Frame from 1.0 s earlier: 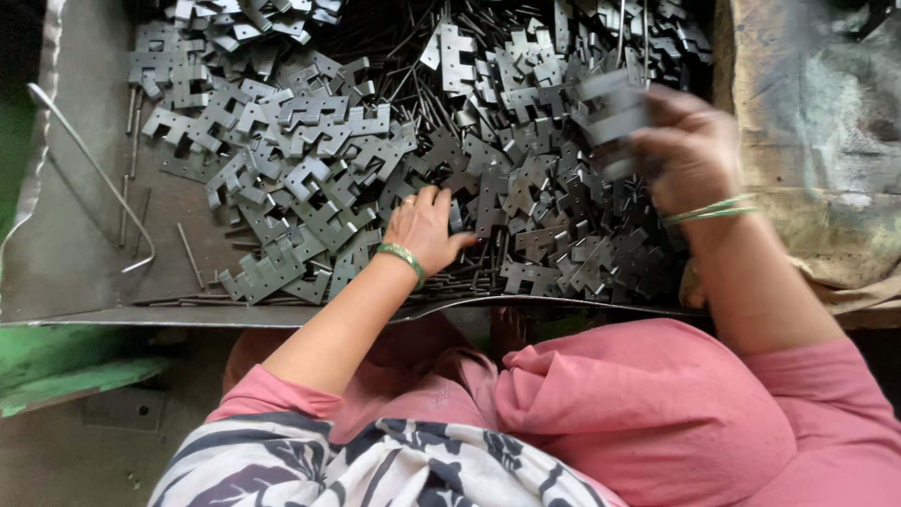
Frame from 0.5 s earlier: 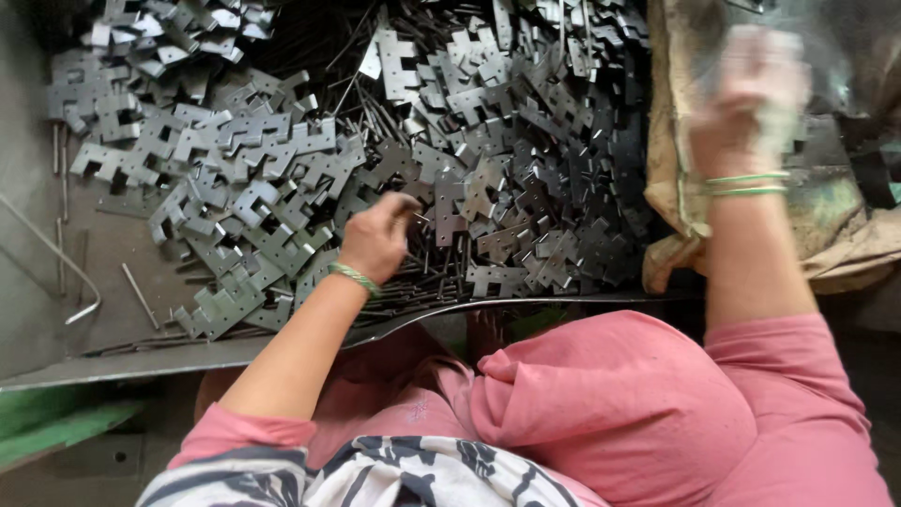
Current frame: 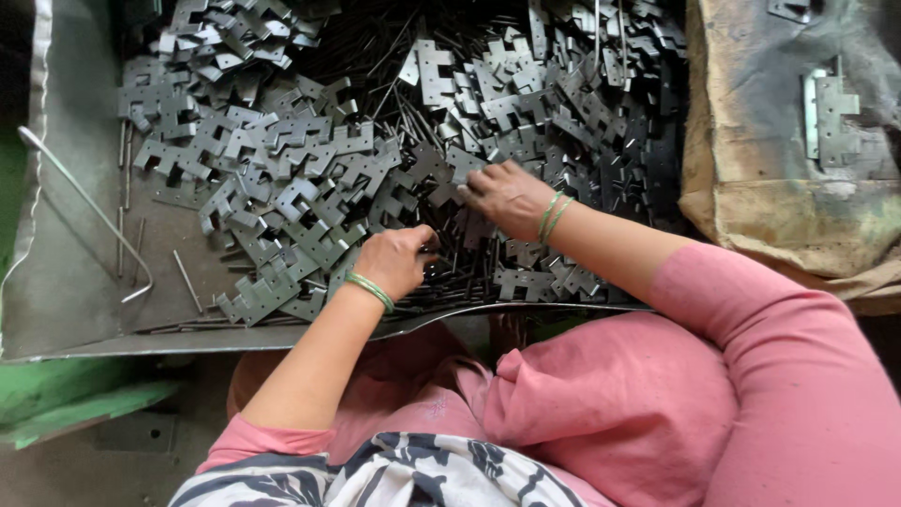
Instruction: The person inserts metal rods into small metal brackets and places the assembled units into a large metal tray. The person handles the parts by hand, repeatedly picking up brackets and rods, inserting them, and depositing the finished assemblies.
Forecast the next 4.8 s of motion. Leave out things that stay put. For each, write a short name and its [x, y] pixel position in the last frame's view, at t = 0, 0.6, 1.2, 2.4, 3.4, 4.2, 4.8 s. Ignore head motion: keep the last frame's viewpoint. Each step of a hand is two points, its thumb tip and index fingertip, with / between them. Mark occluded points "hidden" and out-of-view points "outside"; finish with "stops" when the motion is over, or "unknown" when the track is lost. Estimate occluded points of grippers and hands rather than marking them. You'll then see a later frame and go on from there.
notched steel hinge bracket: [428, 249] [445, 252] [440, 273] [659, 69] [800, 92] hidden hidden
notched steel hinge bracket: [453, 179] [510, 199] [508, 208] [668, 74] [816, 93] hidden hidden
notched steel hinge bracket: hidden hidden hidden hidden [411, 227] [381, 229] [423, 220]
notched steel hinge bracket: hidden hidden hidden hidden [481, 202] [509, 181] [436, 228]
left hand: [430, 259]/[430, 240] [423, 253]/[433, 245] [428, 260]/[427, 259] [339, 259]/[329, 247] [395, 242]/[402, 232] [415, 239]/[422, 215] [435, 227]/[461, 226]
right hand: [493, 210]/[459, 183] [526, 203]/[522, 193] [524, 229]/[514, 198] [680, 102]/[697, 53] [507, 203]/[490, 165] [522, 139]/[514, 136] [456, 256]/[431, 238]

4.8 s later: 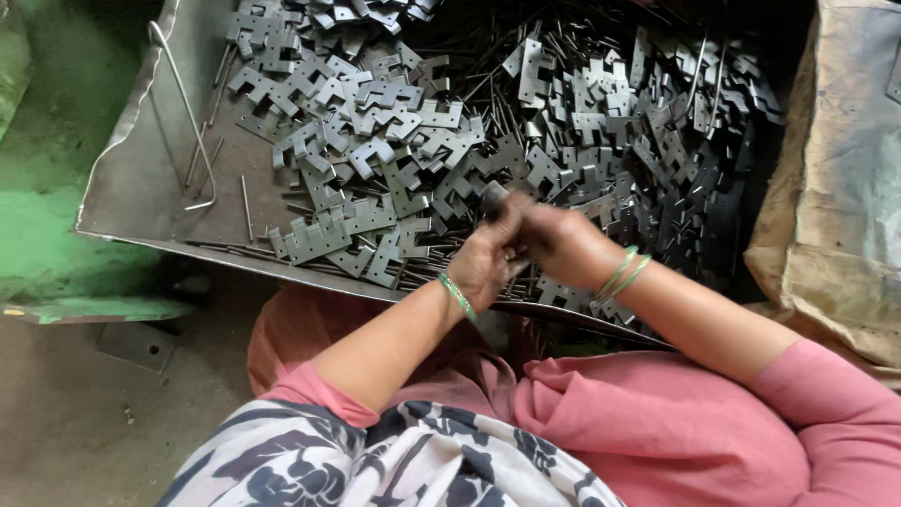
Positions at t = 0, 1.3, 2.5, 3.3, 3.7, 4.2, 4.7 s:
notched steel hinge bracket: hidden [409, 185] [428, 226] [627, 142] [896, 142] [874, 159] [874, 159]
notched steel hinge bracket: hidden [561, 195] [567, 204] [643, 141] outside [885, 170] [885, 170]
notched steel hinge bracket: hidden hidden hidden hidden [404, 167] [391, 150] [452, 248]
notched steel hinge bracket: hidden hidden hidden hidden [567, 183] [534, 165] [583, 182]
left hand: [508, 210]/[527, 216] [395, 222]/[417, 174] [449, 244]/[452, 244] [467, 212]/[450, 192] [400, 216]/[401, 209] [380, 131]/[389, 136] [445, 237]/[442, 237]
right hand: [522, 243]/[502, 220] [583, 219]/[556, 202] [566, 216]/[560, 194] [659, 175]/[657, 140] [855, 186]/outside [572, 192]/[545, 150] [590, 174]/[580, 168]

